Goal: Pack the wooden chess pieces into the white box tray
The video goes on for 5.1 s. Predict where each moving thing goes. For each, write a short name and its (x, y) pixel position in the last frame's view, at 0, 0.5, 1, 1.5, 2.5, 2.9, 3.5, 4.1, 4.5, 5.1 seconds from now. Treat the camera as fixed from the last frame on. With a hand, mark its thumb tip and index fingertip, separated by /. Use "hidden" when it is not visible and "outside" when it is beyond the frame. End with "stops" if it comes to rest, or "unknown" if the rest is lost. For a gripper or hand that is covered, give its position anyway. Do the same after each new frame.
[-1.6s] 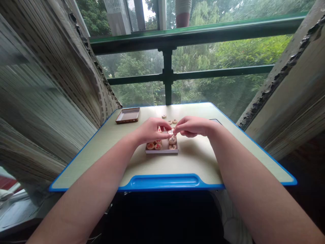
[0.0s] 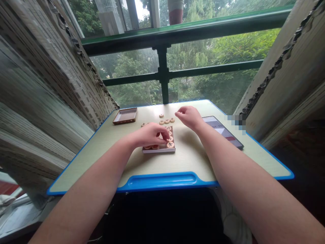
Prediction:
left hand: (166, 143)/(168, 141) (168, 146)/(168, 145) (169, 136)/(168, 136) (155, 117)/(155, 124) (154, 119)/(157, 123) (151, 116)/(156, 123) (142, 124)/(149, 118) (142, 123)/(147, 117) (153, 118)/(155, 121) (155, 122)/(153, 122)
right hand: (177, 114)/(177, 117) (181, 108)/(180, 111) (178, 112)/(177, 114) (175, 122)/(166, 124) (175, 121)/(167, 122) (175, 122)/(163, 119) (173, 122)/(162, 118) (171, 121)/(163, 119) (166, 114)/(164, 121) (168, 114)/(167, 121)

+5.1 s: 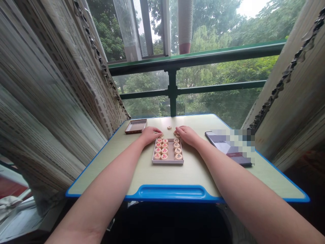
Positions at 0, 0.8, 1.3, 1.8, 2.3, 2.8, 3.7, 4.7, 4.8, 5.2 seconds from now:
round wooden chess piece with dark character: (161, 134) (164, 129) (168, 131) (171, 140) (179, 127) (177, 129) (171, 138) (169, 143) stops
left hand: (163, 134)/(162, 133) (165, 127)/(162, 126) (167, 128)/(166, 127) (158, 131)/(159, 132) (161, 136)/(164, 139) (146, 128)/(151, 125) (164, 136)/(165, 140) (167, 140)/(169, 143) stops
right hand: (176, 127)/(175, 134) (173, 131)/(170, 128) (169, 134)/(170, 131) (171, 141)/(174, 139) (179, 128)/(182, 128) (177, 129)/(181, 130) (171, 139)/(174, 139) (170, 143)/(172, 141) stops

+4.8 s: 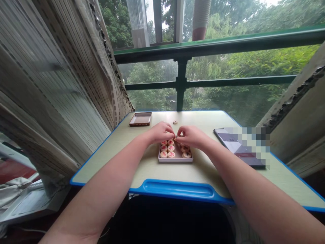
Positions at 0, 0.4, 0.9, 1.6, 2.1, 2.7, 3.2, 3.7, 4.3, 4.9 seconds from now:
round wooden chess piece with dark character: (175, 122) (175, 122) (175, 122) (175, 122) (175, 122) (175, 122) (175, 122) (175, 122) (180, 121) (181, 117)
left hand: (174, 136)/(175, 139) (174, 136)/(176, 138) (174, 135)/(176, 138) (174, 135)/(176, 138) (180, 139)/(179, 143) (164, 126)/(169, 127) (158, 127)/(164, 124) (163, 129)/(166, 124) (163, 130)/(165, 122) (164, 124)/(165, 119)
right hand: (177, 139)/(178, 137) (177, 139)/(178, 138) (177, 140)/(178, 138) (182, 132)/(180, 134) (184, 129)/(183, 131) (182, 128)/(181, 129) (186, 124)/(182, 125) (185, 120)/(186, 119) (179, 123)/(178, 122) (182, 116)/(183, 114)

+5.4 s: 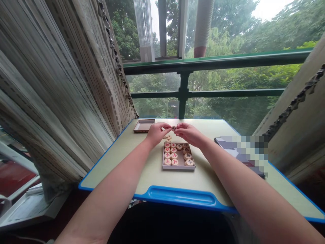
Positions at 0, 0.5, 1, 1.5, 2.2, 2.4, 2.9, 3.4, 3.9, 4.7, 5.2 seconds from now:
round wooden chess piece with dark character: (174, 128) (174, 129) (175, 127) (175, 126) (175, 129) (176, 129) (175, 130) (175, 132) (178, 132) (178, 142) (179, 143)
left hand: (173, 129)/(172, 128) (173, 130)/(172, 129) (176, 131)/(173, 131) (176, 130)/(173, 130) (176, 133)/(173, 130) (176, 133)/(173, 130) (177, 135)/(172, 130) (179, 136)/(172, 131) (177, 136)/(177, 132) (175, 139)/(177, 141) (175, 141)/(178, 143)
right hand: (175, 131)/(178, 127) (173, 130)/(173, 126) (176, 129)/(174, 124) (176, 129)/(174, 124) (177, 129)/(175, 126) (177, 129)/(175, 126) (176, 130)/(174, 129) (176, 130)/(176, 130) (179, 130)/(179, 130) (181, 141)/(178, 141) (181, 143)/(179, 143)

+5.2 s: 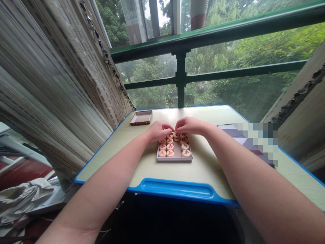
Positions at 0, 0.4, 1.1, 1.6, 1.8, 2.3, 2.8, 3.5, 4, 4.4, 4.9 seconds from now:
round wooden chess piece with dark character: hidden hidden hidden hidden hidden (162, 127) (162, 128) (162, 128) (160, 125) (164, 122) (168, 121)
left hand: (171, 131)/(175, 133) (178, 139)/(176, 134) (174, 135)/(174, 132) (168, 131)/(170, 131) (168, 130)/(170, 130) (162, 123)/(164, 124) (159, 127)/(163, 128) (162, 127)/(167, 124) (161, 128)/(165, 117) (163, 125)/(165, 111) (169, 123)/(170, 110)
right hand: (178, 133)/(176, 133) (179, 132)/(177, 133) (178, 133)/(177, 133) (177, 142)/(173, 133) (178, 141)/(173, 135) (178, 139)/(174, 134) (176, 139)/(174, 136) (176, 139)/(173, 136) (177, 127)/(175, 129) (179, 125)/(177, 127) (173, 122)/(172, 121)

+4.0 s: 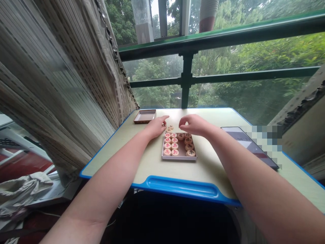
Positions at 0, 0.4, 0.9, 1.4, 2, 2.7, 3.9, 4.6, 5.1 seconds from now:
round wooden chess piece with dark character: (165, 125) (168, 122) (174, 121) (177, 119) (177, 121) (183, 131) (182, 142) stops
left hand: (165, 127)/(169, 117) (168, 124)/(170, 110) (174, 123)/(176, 109) (176, 123)/(178, 114) (178, 123)/(176, 120) (175, 127)/(179, 126) (172, 124)/(178, 126) stops
right hand: (182, 127)/(179, 129) (184, 125)/(182, 127) (178, 122)/(177, 120) (179, 118)/(178, 117) (178, 124)/(177, 120) (184, 134)/(184, 131) (183, 143)/(181, 142) stops

